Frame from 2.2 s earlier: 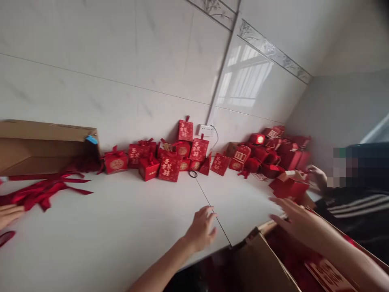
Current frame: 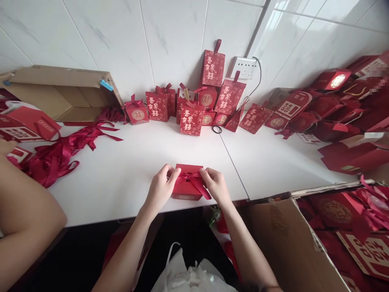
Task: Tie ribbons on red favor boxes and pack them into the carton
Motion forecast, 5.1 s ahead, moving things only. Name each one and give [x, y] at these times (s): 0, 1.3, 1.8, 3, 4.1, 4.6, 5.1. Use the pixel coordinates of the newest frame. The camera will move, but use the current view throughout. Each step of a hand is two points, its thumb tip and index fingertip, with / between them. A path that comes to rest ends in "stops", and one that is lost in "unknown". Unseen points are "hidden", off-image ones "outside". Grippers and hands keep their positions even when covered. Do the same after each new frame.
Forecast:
red box with round gold emblem and bow: [188, 182] [192, 185] [193, 185] [193, 183] [196, 183] [253, 188] outside
left hand: [179, 168]/[174, 179] [185, 175]/[185, 174] [191, 178]/[191, 182] [185, 173]/[181, 172] [181, 174]/[180, 182] [202, 174]/[202, 179] [289, 218]/[292, 218]
right hand: [200, 168]/[206, 182] [188, 203]/[179, 202] [181, 210]/[175, 213] [198, 175]/[201, 176] [209, 195]/[209, 165] [275, 186]/[244, 182] outside

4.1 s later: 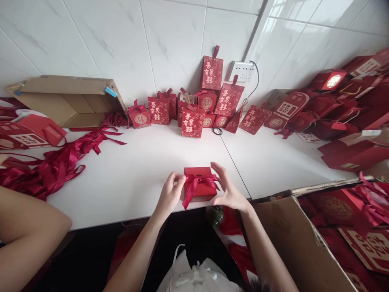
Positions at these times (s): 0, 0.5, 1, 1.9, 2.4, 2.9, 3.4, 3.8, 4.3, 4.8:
red box with round gold emblem and bow: [199, 183] [256, 187] outside outside outside outside outside outside outside outside
left hand: [185, 175]/[183, 183] [205, 175]/[205, 180] [290, 214]/[293, 214] [293, 223]/[310, 225] [292, 220]/[310, 224] [292, 221]/[310, 224] [291, 221]/[308, 225] [292, 221]/[306, 224] [295, 224]/[310, 227] [244, 186]/[256, 179]
right hand: [212, 194]/[211, 166] [276, 184]/[245, 181] outside outside outside outside outside outside outside outside

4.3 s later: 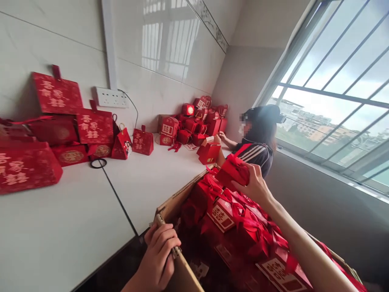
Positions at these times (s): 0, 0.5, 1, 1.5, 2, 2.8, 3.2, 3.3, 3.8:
red box with round gold emblem and bow: [233, 173] [221, 176] stops
red floral tapered box with ribbon tab: [143, 142] [143, 142] [143, 142] [140, 148] [139, 168] [25, 283] [22, 288] [22, 290] [19, 289]
left hand: [169, 254]/[179, 246] [98, 251]/[112, 230] outside outside outside outside outside outside outside
right hand: [233, 182]/[241, 166] [212, 162]/[217, 155] [31, 166]/[26, 158] [120, 135]/[125, 128] [128, 150]/[130, 151] outside outside outside outside

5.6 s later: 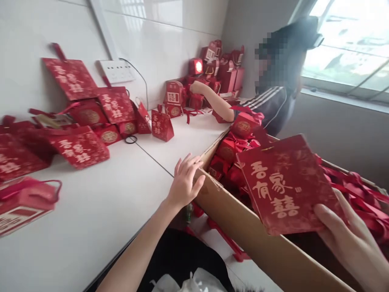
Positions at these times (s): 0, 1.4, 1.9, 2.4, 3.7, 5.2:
red floral tapered box with ribbon tab: [287, 185] [208, 189] hidden hidden hidden hidden
red lettered box with cord handles and ribbon: [24, 207] [24, 207] [24, 207] [35, 208] [117, 212] [107, 219]
left hand: [204, 177]/[205, 167] [202, 176]/[204, 170] [170, 172]/[164, 159] [23, 205]/outside [33, 236]/[52, 228] unknown
right hand: [306, 199]/[300, 184] [203, 178]/[207, 175] unknown

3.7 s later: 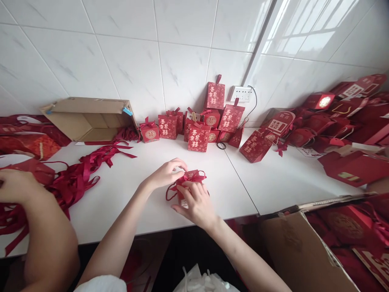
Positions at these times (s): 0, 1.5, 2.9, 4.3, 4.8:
left hand: [183, 173]/[187, 175] [173, 138]/[175, 147] [182, 183]/[176, 191] [199, 185]/[200, 184] [199, 179]/[195, 182]
right hand: [175, 203]/[177, 190] [222, 140]/[220, 142] [205, 182]/[210, 189] [209, 178]/[208, 182] [206, 174]/[207, 179]

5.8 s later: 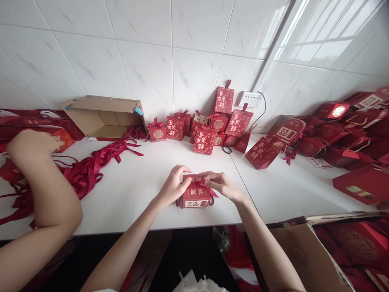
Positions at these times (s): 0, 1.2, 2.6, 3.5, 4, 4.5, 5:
left hand: [189, 177]/[191, 174] [198, 174]/[203, 182] [195, 179]/[197, 185] [193, 178]/[196, 187] [196, 181]/[195, 185] [194, 179]/[196, 184] [189, 185]/[192, 185]
right hand: [203, 181]/[201, 186] [197, 181]/[199, 179] [199, 179]/[200, 180] [206, 180]/[204, 185] [204, 180]/[202, 184] [202, 182]/[200, 183] [207, 187]/[208, 190]

